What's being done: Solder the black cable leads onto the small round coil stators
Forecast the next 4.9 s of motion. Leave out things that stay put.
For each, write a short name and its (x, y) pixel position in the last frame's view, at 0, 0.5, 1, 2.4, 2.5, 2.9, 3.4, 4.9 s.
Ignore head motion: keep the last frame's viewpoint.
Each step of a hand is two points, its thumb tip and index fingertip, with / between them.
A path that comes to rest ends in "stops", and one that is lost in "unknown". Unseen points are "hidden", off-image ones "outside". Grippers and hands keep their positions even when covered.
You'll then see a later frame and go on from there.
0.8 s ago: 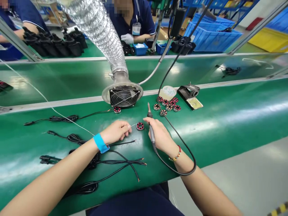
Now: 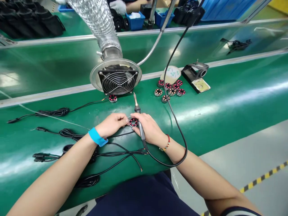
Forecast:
soldering iron: (140, 124) (141, 122) (141, 121) (140, 123) (140, 123) (146, 119) (150, 118) (148, 122)
red coil stator: (133, 122) (135, 122) (136, 121) (135, 121) (136, 121) (138, 118) stops
thin silver solder wire: (68, 122) (78, 117) (78, 119) (83, 111) (83, 113) (79, 119) stops
left hand: (131, 120)/(126, 126) (132, 122)/(127, 128) (128, 115)/(125, 118) (130, 117)/(128, 121) (129, 115)/(127, 119) (129, 131)/(128, 132) (132, 124)/(128, 124) (137, 127)/(132, 131)
right hand: (133, 127)/(129, 116) (131, 127)/(132, 115) (130, 125)/(132, 113) (134, 125)/(131, 113) (136, 124)/(131, 113) (145, 122)/(136, 109) (138, 121)/(141, 107) (134, 126)/(138, 113)

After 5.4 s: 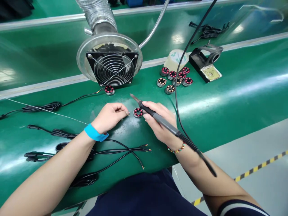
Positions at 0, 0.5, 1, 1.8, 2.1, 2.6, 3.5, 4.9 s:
soldering iron: (160, 119) (177, 121) (177, 121) (145, 116) (143, 117) (146, 115) (186, 126) (156, 120)
bundled black cable: (62, 134) (64, 133) (64, 132) (61, 135) (59, 135) (60, 137) (69, 134) (72, 133)
right hand: (145, 114)/(141, 105) (153, 114)/(150, 116) (152, 113)/(150, 112) (137, 116)/(131, 104) (135, 116)/(129, 105) (135, 116)/(133, 103) (156, 117)/(156, 120) (142, 115)/(136, 105)

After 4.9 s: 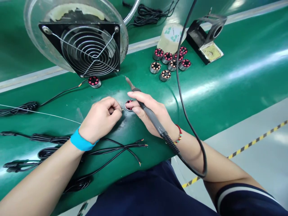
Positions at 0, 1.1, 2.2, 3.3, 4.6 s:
soldering iron: (149, 113) (141, 112) (132, 114) (184, 116) (138, 110)
red coil stator: (129, 106) (127, 106) (125, 110) (130, 108) (128, 106)
bundled black cable: (47, 139) (32, 143) (41, 143) (52, 138) (43, 140)
right hand: (132, 108)/(124, 97) (127, 111)/(119, 97) (125, 110)/(115, 101) (146, 108)/(146, 114) (131, 109)/(120, 97)

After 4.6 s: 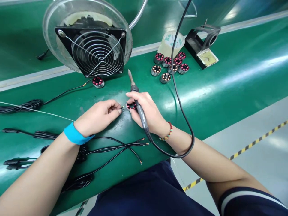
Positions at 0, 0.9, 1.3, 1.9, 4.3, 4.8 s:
soldering iron: (140, 110) (138, 114) (137, 113) (152, 108) hidden hidden
red coil stator: (131, 106) (137, 110) (133, 116) (90, 83) hidden hidden
bundled black cable: (50, 135) (56, 137) (31, 143) outside outside hidden
bundled black cable: (22, 107) (22, 107) (22, 107) (11, 109) outside outside
left hand: (123, 111)/(121, 113) (122, 107)/(119, 113) (127, 111)/(124, 116) (97, 86)/(91, 83) outside (10, 36)/(3, 33)
right hand: (133, 108)/(123, 96) (131, 112)/(122, 99) (130, 109)/(122, 99) (141, 104)/(136, 91) unknown

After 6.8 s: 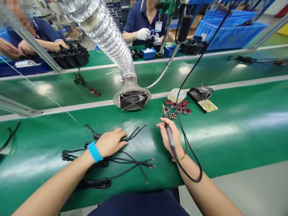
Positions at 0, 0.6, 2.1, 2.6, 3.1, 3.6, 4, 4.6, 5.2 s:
soldering iron: (169, 132) (183, 129) (151, 134) (150, 135) (154, 133) (160, 129) (153, 133) (159, 131) (162, 130)
copper coil stator: (173, 116) (172, 117) (145, 131) (143, 130) (148, 130) (152, 126) (149, 129) (154, 128) (157, 126)
bunch of black cables: (104, 140) (104, 140) (104, 136) stops
thin silver solder wire: (76, 122) (92, 123) (101, 119) (111, 118) (110, 118) (116, 114) (118, 114) (112, 119) (112, 119)
left hand: (123, 140)/(123, 138) (136, 145)/(134, 148) (143, 129)/(139, 133) (147, 129)/(140, 129) (145, 128)/(140, 132) (146, 130)/(144, 129) (143, 126)/(140, 129) (143, 129)/(140, 136) (146, 132)/(141, 133)
right hand: (162, 126)/(159, 119) (177, 123)/(172, 117) (147, 136)/(143, 125) (142, 135)/(142, 125) (144, 134)/(146, 125) (147, 131)/(154, 119) (144, 134)/(145, 123) (153, 130)/(150, 120) (152, 130)/(153, 119)

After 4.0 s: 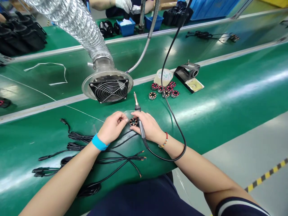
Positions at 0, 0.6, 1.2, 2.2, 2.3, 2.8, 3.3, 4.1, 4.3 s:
soldering iron: (140, 124) (147, 120) (148, 120) (148, 121) (147, 122) (147, 121) (159, 123) (164, 123) (165, 123)
copper coil stator: (134, 122) (139, 119) (139, 119) (139, 119) (139, 119) (136, 119) stops
thin silver solder wire: (81, 112) (66, 124) stops
left hand: (127, 119)/(125, 122) (127, 123)/(126, 130) (130, 126)/(125, 127) (132, 123)/(131, 128) (135, 124)/(131, 128) (128, 122)/(127, 123) stops
right hand: (130, 127)/(130, 114) (140, 121)/(135, 110) (137, 122)/(137, 109) (135, 123)/(138, 109) (134, 125)/(136, 112) (141, 119)/(137, 109) (142, 118)/(140, 114) (144, 119)/(145, 122) (144, 119)/(145, 122)

